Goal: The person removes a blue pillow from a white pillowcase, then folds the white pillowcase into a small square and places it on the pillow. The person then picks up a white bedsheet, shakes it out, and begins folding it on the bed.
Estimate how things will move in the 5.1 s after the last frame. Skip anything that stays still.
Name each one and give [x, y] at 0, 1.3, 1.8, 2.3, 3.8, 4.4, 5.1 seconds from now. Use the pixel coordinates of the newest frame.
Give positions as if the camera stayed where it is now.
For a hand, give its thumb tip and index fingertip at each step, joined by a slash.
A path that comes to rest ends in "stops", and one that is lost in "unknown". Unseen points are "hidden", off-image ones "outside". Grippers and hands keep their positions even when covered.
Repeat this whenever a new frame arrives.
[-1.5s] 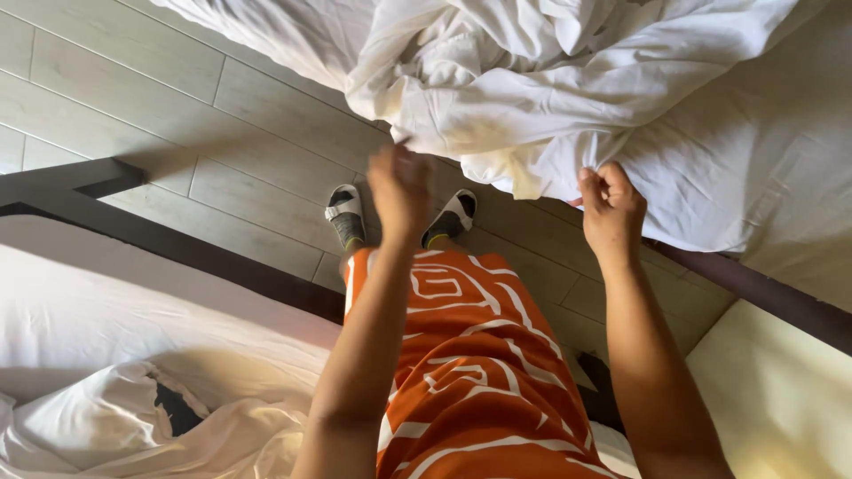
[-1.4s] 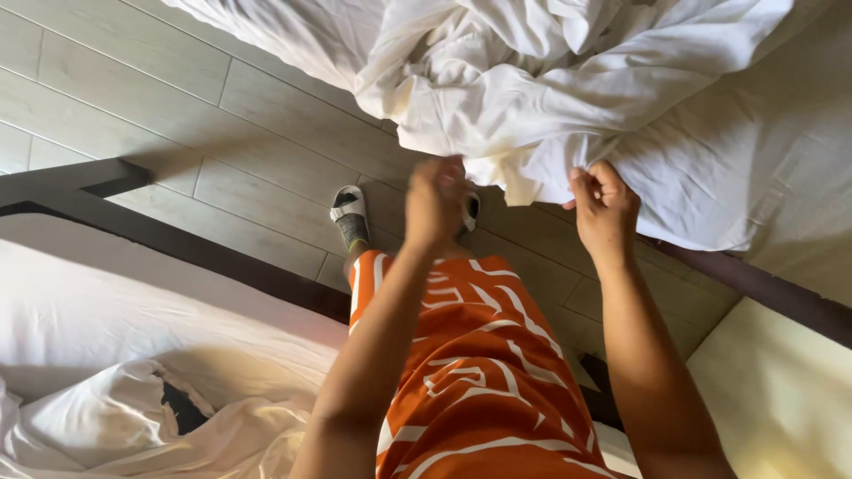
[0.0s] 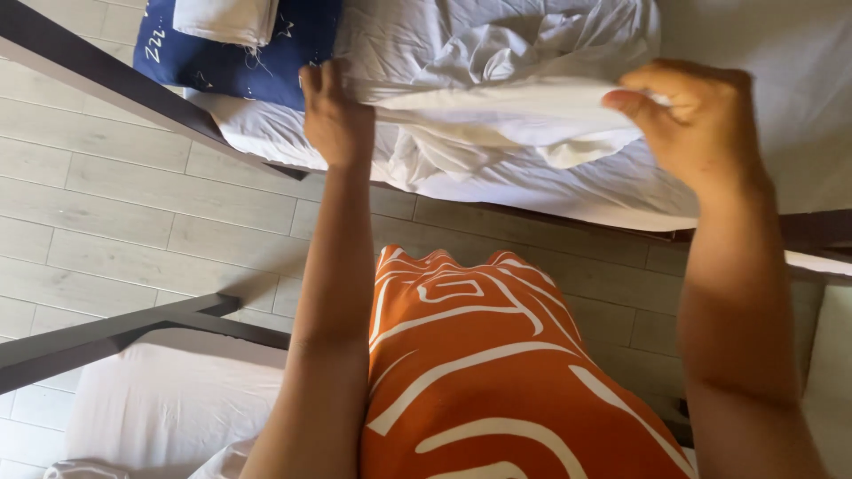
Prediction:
white bedsheet: [499, 106] [499, 146] [521, 67] [506, 174] [482, 166] [489, 170] [475, 182]
left hand: [349, 89]/[347, 66] [389, 73]/[400, 66] outside [509, 117]/[516, 94] [346, 143]/[354, 134] [324, 129]/[334, 137] [95, 153]/[112, 155]
right hand: [613, 97]/[627, 91] [545, 92]/[548, 71] [776, 32]/outside [512, 136]/[533, 82] [586, 137]/[592, 142] [653, 118]/[653, 130] [607, 173]/[615, 180]

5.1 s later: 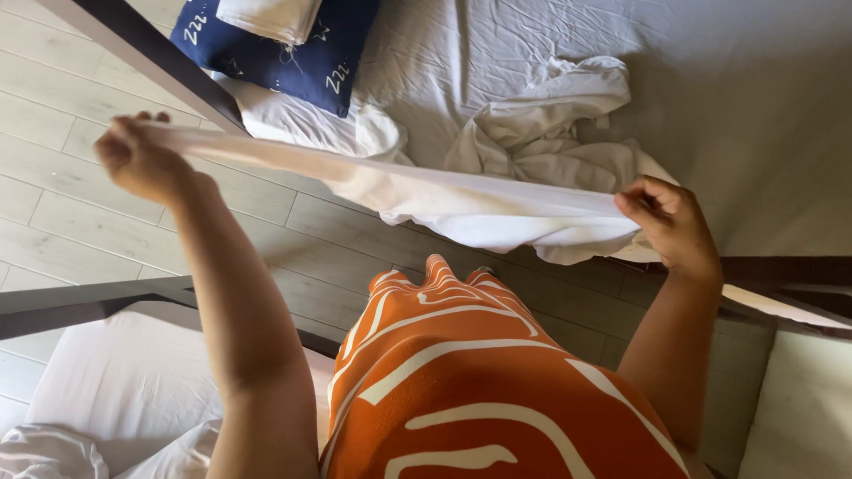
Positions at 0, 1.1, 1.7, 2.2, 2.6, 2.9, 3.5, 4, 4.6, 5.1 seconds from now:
white bedsheet: [493, 193] [487, 183] [509, 197] [498, 171] [495, 175] [475, 164] [512, 157] [481, 171] [526, 150] [500, 169]
left hand: [121, 115]/[137, 120] [330, 109]/[334, 120] [457, 154]/[454, 154] [416, 136]/[418, 149] [393, 116]/[395, 135] [319, 87]/[326, 110] [487, 193]/[480, 159] [374, 103]/[371, 122] [477, 171]/[468, 167] [464, 170]/[445, 171]
right hand: [615, 200]/[621, 207] [572, 177]/[572, 179] [496, 175]/[499, 176] [557, 173]/[559, 172] [569, 203]/[572, 207] [590, 202]/[586, 206] [500, 200]/[500, 198] [607, 187]/[605, 188] [474, 183]/[478, 156] [480, 181]/[480, 158]

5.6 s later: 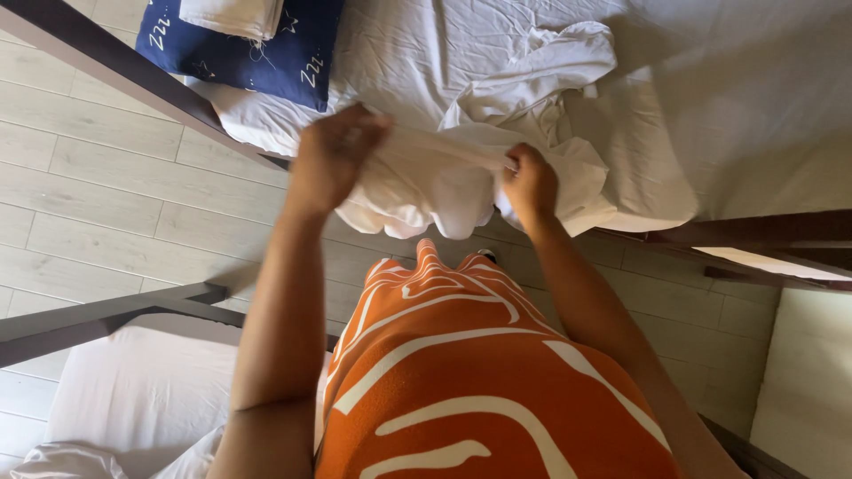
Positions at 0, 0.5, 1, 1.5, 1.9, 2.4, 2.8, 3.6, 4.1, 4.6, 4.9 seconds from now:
white bedsheet: [466, 160] [444, 166] [476, 158] [472, 152] [503, 164] [498, 161] [490, 147] [469, 161] [460, 164] [455, 179] [455, 178]
left hand: [384, 124]/[378, 129] [232, 101]/[230, 104] [477, 158]/[458, 164] [441, 122]/[425, 128] [507, 156]/[496, 108] [469, 149]/[488, 132] [485, 182]/[488, 172] [458, 142]/[463, 134] [454, 138]/[457, 126] [477, 140]/[484, 127] [477, 114]/[481, 103]
right hand: [510, 164]/[511, 152] [574, 154]/[575, 151] [510, 155]/[505, 143] [568, 142]/[570, 135] [722, 73]/[710, 49] [550, 94]/[551, 69] [537, 81]/[540, 85] [508, 113]/[510, 109] [477, 134]/[482, 126] [487, 139]/[484, 119] [477, 154]/[487, 111]

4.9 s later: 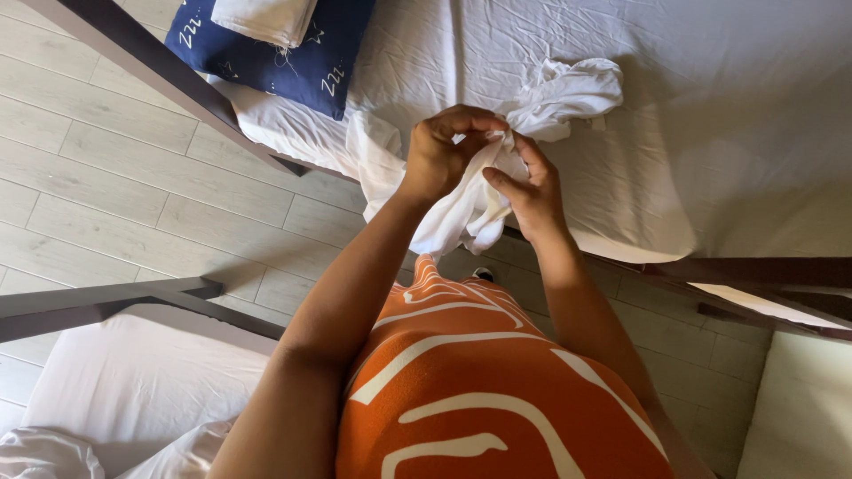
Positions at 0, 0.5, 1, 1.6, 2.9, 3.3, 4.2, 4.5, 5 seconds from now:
white bedsheet: [466, 193] [487, 172] [448, 171] [440, 160] [470, 214] [454, 178] [430, 177] [431, 181] [427, 173]
left hand: [492, 134]/[497, 124] [471, 103]/[476, 96] [447, 81]/[453, 71] [357, 24]/[359, 19] [505, 177]/[507, 146] [472, 107]/[466, 101] [394, 96]/[389, 97] [418, 100]/[412, 100] [430, 116]/[425, 115]
right hand: [489, 172]/[501, 132] [569, 168]/[576, 161] [449, 199]/[460, 189] [486, 222]/[495, 225] [514, 181]/[516, 178] [490, 211]/[485, 191] [466, 227]/[467, 224] [462, 207]/[460, 188] [433, 188]/[443, 181]

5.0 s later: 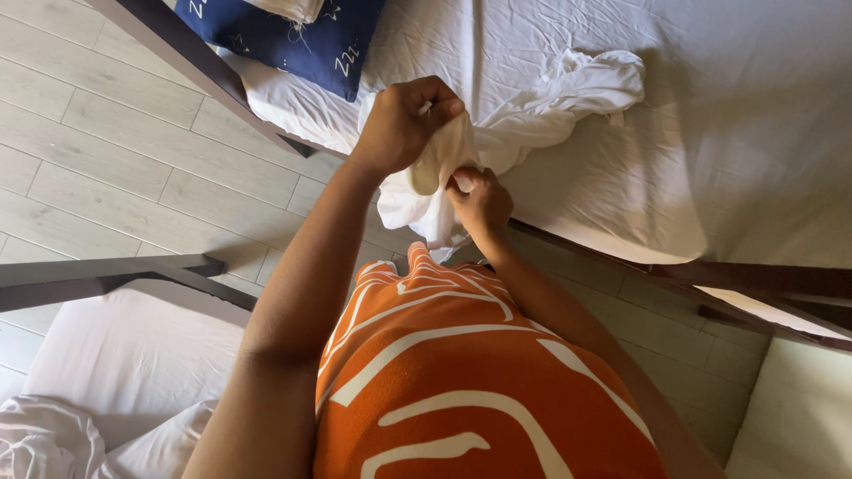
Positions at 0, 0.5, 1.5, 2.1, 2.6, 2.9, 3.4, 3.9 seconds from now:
white bedsheet: [446, 166] [448, 171] [446, 167] [445, 168] [442, 168] [442, 170] [459, 194] [459, 188]
left hand: [456, 107]/[450, 106] [444, 114]/[437, 115] [385, 73]/[379, 78] [374, 73]/[369, 80] [359, 70]/[359, 82] [366, 65]/[367, 78] [477, 152]/[473, 146] [483, 143]/[473, 136]
right hand: [448, 181]/[460, 174] [476, 184]/[478, 178] [498, 216]/[504, 217] [509, 220]/[517, 205] [510, 220]/[518, 222] [522, 218]/[529, 207] [480, 172]/[491, 152] [470, 192]/[484, 181]

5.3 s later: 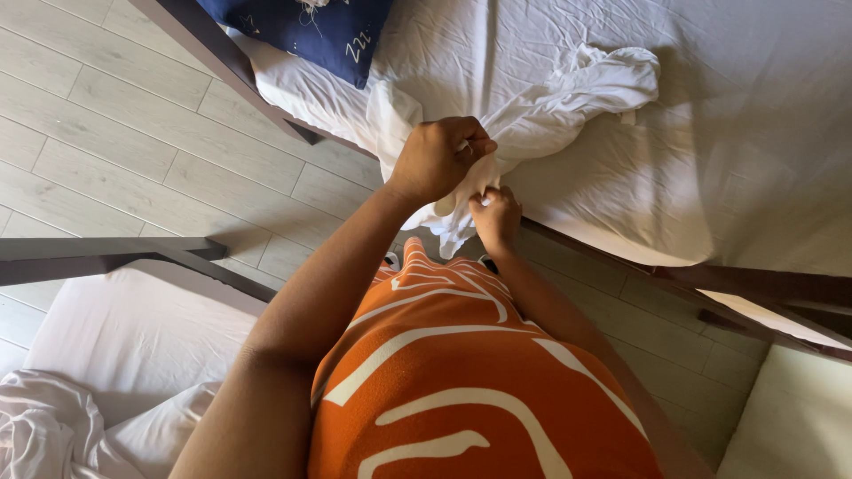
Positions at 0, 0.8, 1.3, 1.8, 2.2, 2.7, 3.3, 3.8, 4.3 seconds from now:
white bedsheet: [473, 180] [440, 160] [449, 165] [447, 167] [447, 172] [444, 176] [452, 174] [493, 203] [475, 166]
left hand: [489, 147]/[481, 142] [330, 52]/[325, 57] [318, 55]/[317, 66] [315, 65]/[315, 77] [315, 74]/[314, 84] [320, 76]/[319, 86] [351, 91]/[346, 96] [512, 176]/[496, 172] [496, 86]/[473, 101]
right hand: [476, 195]/[483, 197] [538, 230]/[537, 214] [541, 217]/[551, 212] [527, 224]/[539, 214] [538, 224]/[546, 226] [525, 228]/[533, 221] [542, 210]/[546, 209] [528, 194]/[536, 187] [509, 218]/[505, 212]

